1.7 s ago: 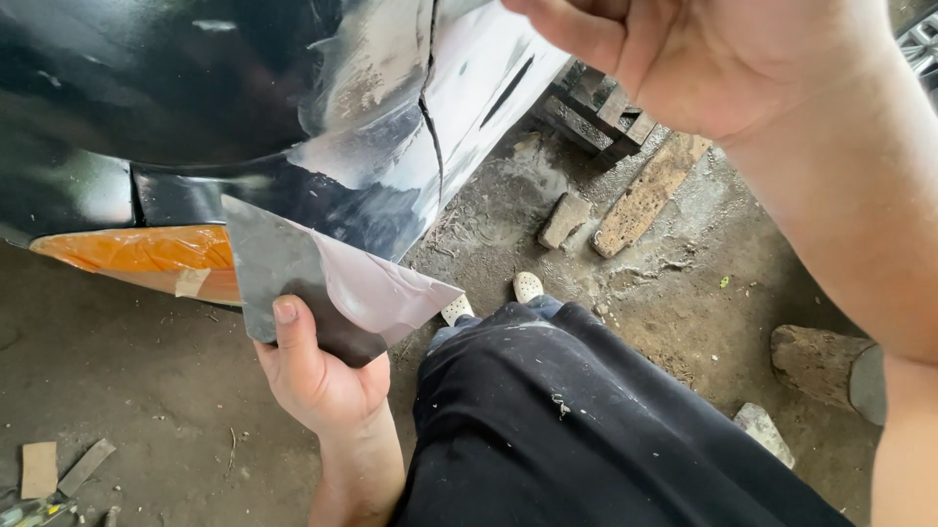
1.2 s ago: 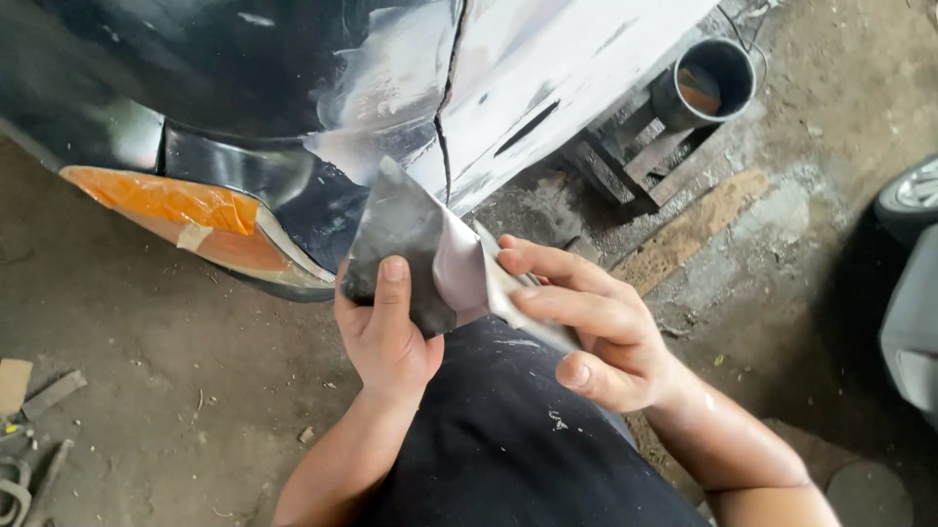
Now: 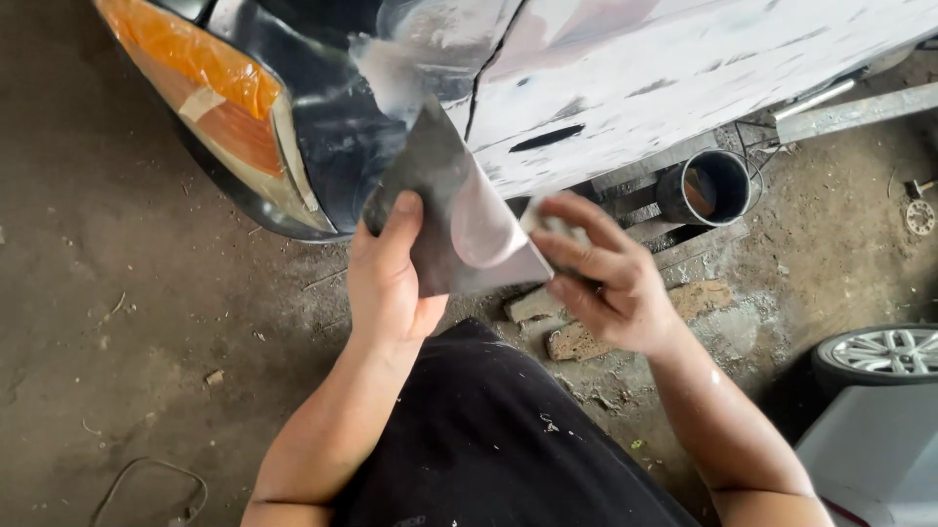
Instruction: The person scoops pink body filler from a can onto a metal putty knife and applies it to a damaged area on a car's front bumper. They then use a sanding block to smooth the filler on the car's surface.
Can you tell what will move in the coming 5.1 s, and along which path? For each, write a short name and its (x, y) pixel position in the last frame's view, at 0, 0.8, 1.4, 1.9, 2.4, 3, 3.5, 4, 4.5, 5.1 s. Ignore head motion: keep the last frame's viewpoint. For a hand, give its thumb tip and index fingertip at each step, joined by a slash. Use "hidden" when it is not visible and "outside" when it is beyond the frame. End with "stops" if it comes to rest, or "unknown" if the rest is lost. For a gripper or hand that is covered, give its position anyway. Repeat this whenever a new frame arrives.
metal plate with pink filler: (451, 217) (374, 189) (368, 193) (366, 194) (374, 193) (371, 204) (397, 202) (522, 227) (553, 215) (482, 195)
rectangular metal filler spreader: (554, 234) (634, 18) outside outside (624, 3) (615, 24) (637, 112) (606, 215) (613, 274) (599, 235)
left hand: (411, 200)/(421, 176) (339, 207)/(330, 170) (320, 203)/(318, 164) (323, 204)/(317, 163) (333, 203)/(328, 159) (327, 212)/(326, 169) (363, 212)/(370, 179) (500, 242)/(503, 224) (534, 218)/(533, 197) (455, 202)/(462, 186)
right hand: (561, 290)/(543, 245) (619, 81)/(609, 46) (616, 56)/(599, 8) (672, 41)/(633, 17) (619, 72)/(607, 32) (598, 98)/(573, 67) (617, 190)/(596, 154) (592, 282)/(591, 222) (596, 329)/(592, 288) (576, 293)/(584, 244)

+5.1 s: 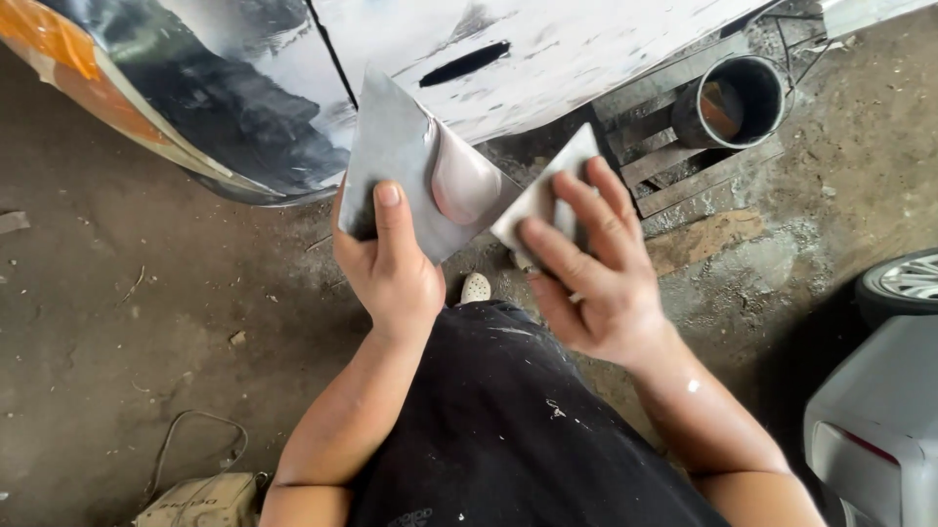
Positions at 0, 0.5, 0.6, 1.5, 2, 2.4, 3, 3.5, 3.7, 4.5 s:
metal plate with pink filler: (418, 176) (278, 180) (282, 181) (292, 153) (350, 149) (438, 157) (295, 114) (304, 135) (315, 131) (311, 152)
rectangular metal filler spreader: (557, 205) (506, 95) (505, 65) (566, 39) (578, 103) (584, 194) (547, 106) (549, 104) (527, 104) (577, 102)
left hand: (383, 189)/(399, 168) (234, 209)/(205, 172) (236, 204)/(209, 165) (251, 159)/(227, 98) (317, 164)/(299, 108) (403, 155)/(404, 123) (266, 139)/(218, 91) (279, 149)/(231, 88) (285, 150)/(241, 91) (276, 161)/(245, 112)
right hand: (540, 270)/(536, 219) (476, 163)/(459, 116) (474, 140)/(455, 86) (551, 101)/(548, 49) (548, 156)/(540, 111) (559, 262)/(549, 212) (515, 154)/(511, 116) (519, 146)/(509, 111) (504, 160)/(487, 123) (539, 151)/(539, 113)

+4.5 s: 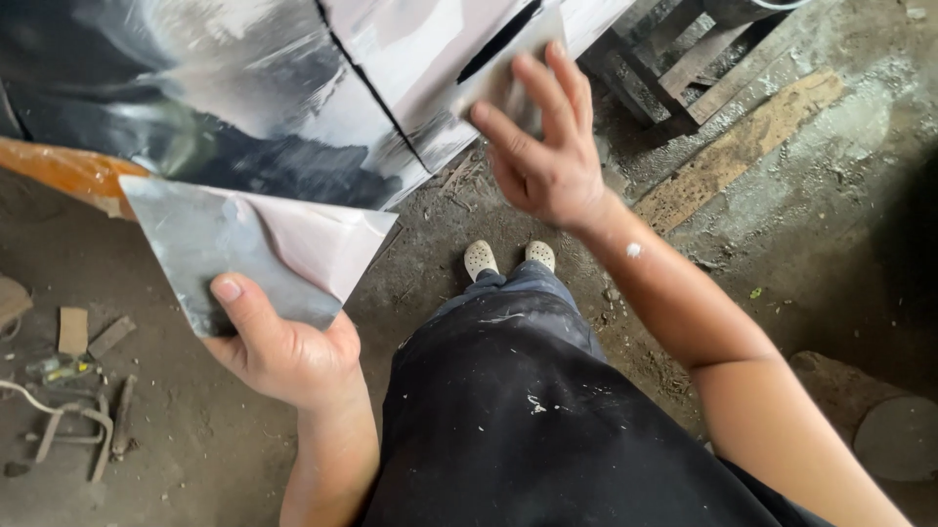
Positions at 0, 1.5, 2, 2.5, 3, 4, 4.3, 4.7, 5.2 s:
metal plate with pink filler: (258, 252) (268, 247) (312, 253) (442, 235) (622, 236) (613, 235) (709, 199) (656, 194) (671, 265)
rectangular metal filler spreader: (516, 73) (547, 34) (530, 31) (549, 259) (684, 258) (659, 318) (738, 363) (754, 376) (809, 324)
left hand: (224, 278)/(191, 241) (236, 276)/(210, 228) (280, 274)/(253, 223) (412, 224)/(419, 186) (609, 262)/(607, 221) (586, 220)/(597, 189) (630, 176)/(663, 164) (610, 188)/(638, 162) (639, 238)/(650, 227)
right hand: (501, 135)/(475, 106) (549, 84)/(539, 20) (515, 98)/(500, 40) (558, 320)/(539, 276) (640, 323)/(641, 281) (667, 368)/(648, 333) (758, 410)/(730, 336) (781, 431)/(747, 357) (844, 398)/(859, 332)

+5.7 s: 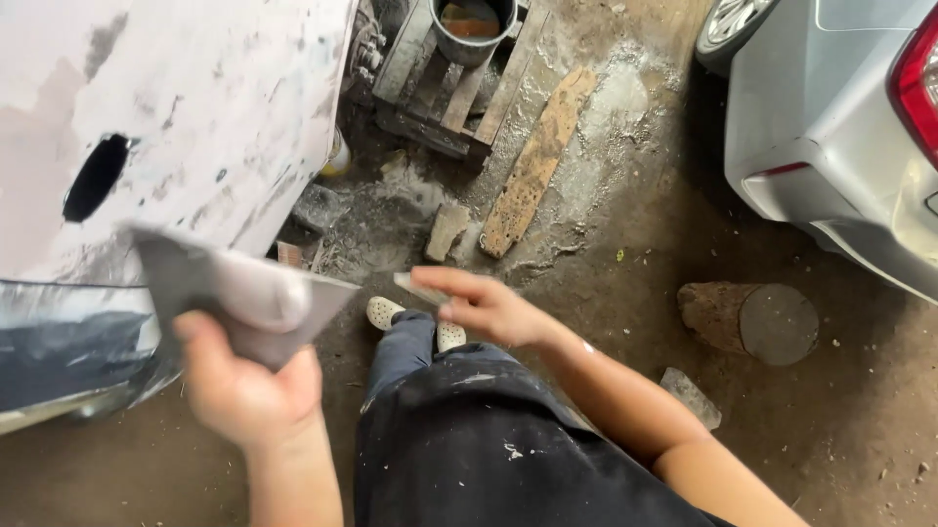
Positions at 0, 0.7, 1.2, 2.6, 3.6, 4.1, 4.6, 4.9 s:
metal plate with pink filler: (239, 293) (257, 273) (238, 251) (250, 266) (166, 407) (210, 382) (226, 346) (224, 349)
rectangular metal filler spreader: (425, 290) (442, 210) (371, 155) (286, 226) (313, 221) (122, 75) (100, 84) (135, 121)
left hand: (189, 314)/(199, 264) (201, 297)/(212, 254) (189, 279)/(190, 248) (229, 297)/(223, 266) (181, 457)/(162, 437) (192, 422)/(171, 402) (203, 383)/(195, 362) (200, 382)/(190, 363)
right hand: (441, 312)/(412, 277) (503, 179)/(441, 185) (429, 94)/(351, 112) (336, 224)/(283, 230) (346, 225)/(300, 219) (157, 140)/(77, 103) (138, 150)/(44, 116) (172, 176)/(95, 146)

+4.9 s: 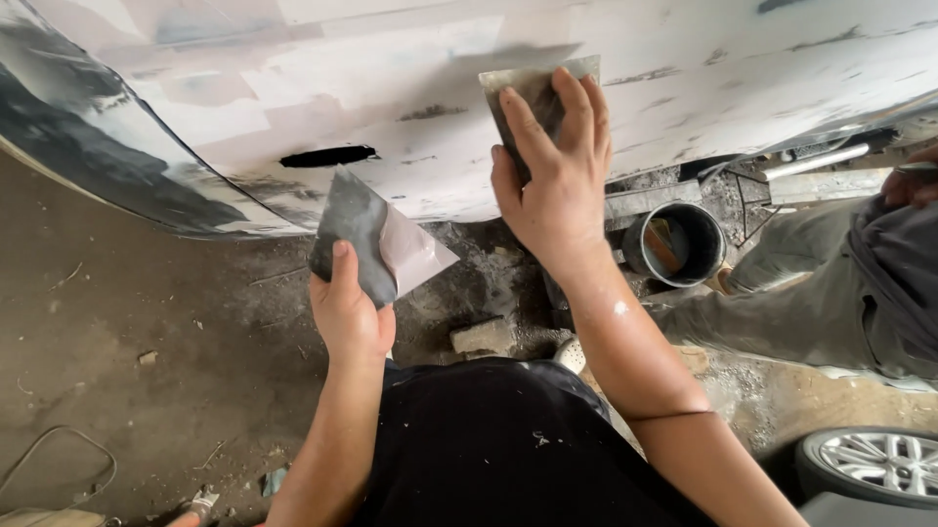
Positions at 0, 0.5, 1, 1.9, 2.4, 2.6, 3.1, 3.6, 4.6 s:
metal plate with pink filler: (374, 242) (389, 241) (404, 244) (399, 241) (411, 239) (410, 234) (450, 234) (534, 231) (495, 223)
rectangular metal filler spreader: (539, 110) (509, 61) (510, 89) (573, 71) (557, 78) (554, 72) (527, 259) (549, 252) (592, 286)
left hand: (341, 242)/(346, 221) (356, 243)/(361, 225) (371, 240)/(377, 225) (370, 239)/(376, 221) (379, 235)/(385, 217) (375, 232)/(383, 212) (419, 227)/(429, 206) (523, 252)/(530, 221) (469, 232)/(483, 225)
right hand: (505, 146)/(508, 94) (468, 109)/(475, 48) (474, 129)/(479, 72) (525, 112)/(541, 56) (512, 127)/(527, 66) (508, 113)/(522, 53) (544, 305)/(519, 248) (540, 310)/(523, 272) (557, 326)/(574, 281)

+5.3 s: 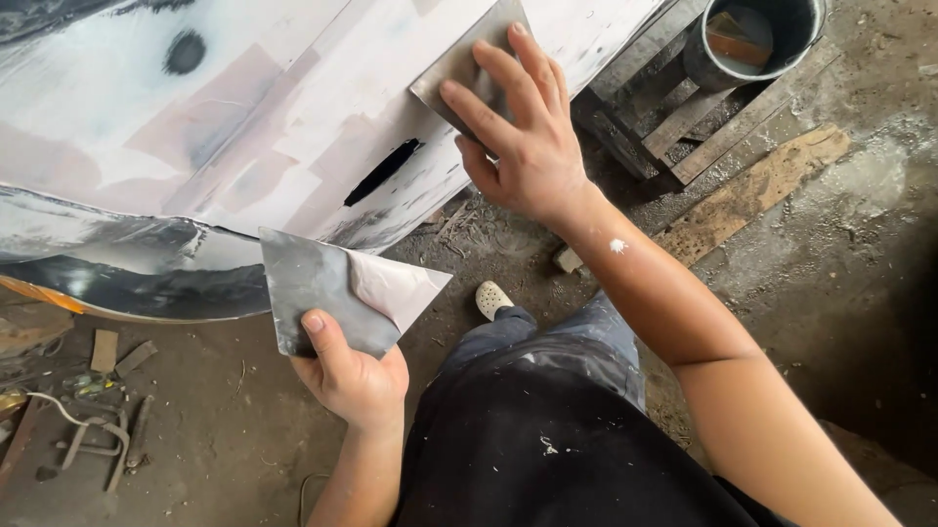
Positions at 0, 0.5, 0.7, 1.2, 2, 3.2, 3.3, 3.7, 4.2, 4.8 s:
metal plate with pink filler: (344, 293) (358, 286) (366, 287) (380, 270) (282, 279) (331, 275) (338, 274) (338, 276) (421, 248) (451, 257)
rectangular metal filler spreader: (476, 70) (485, 101) (459, 82) (476, 232) (467, 149) (507, 117) (512, 111) (426, 81) (489, 263) (516, 263)
left hand: (311, 317)/(293, 276) (320, 307)/(309, 268) (328, 307)/(317, 268) (345, 284)/(340, 246) (267, 315)/(232, 284) (300, 301)/(281, 267) (304, 300)/(287, 266) (307, 299)/(292, 266) (383, 257)/(388, 229) (441, 272)/(440, 239)
right hand: (473, 137)/(449, 86) (484, 160)/(460, 114) (455, 154)/(429, 107) (494, 265)/(462, 223) (462, 217)/(436, 179) (499, 165)/(485, 116) (504, 159)/(491, 109) (423, 156)/(393, 100) (528, 319)/(483, 280) (524, 321)/(488, 292)

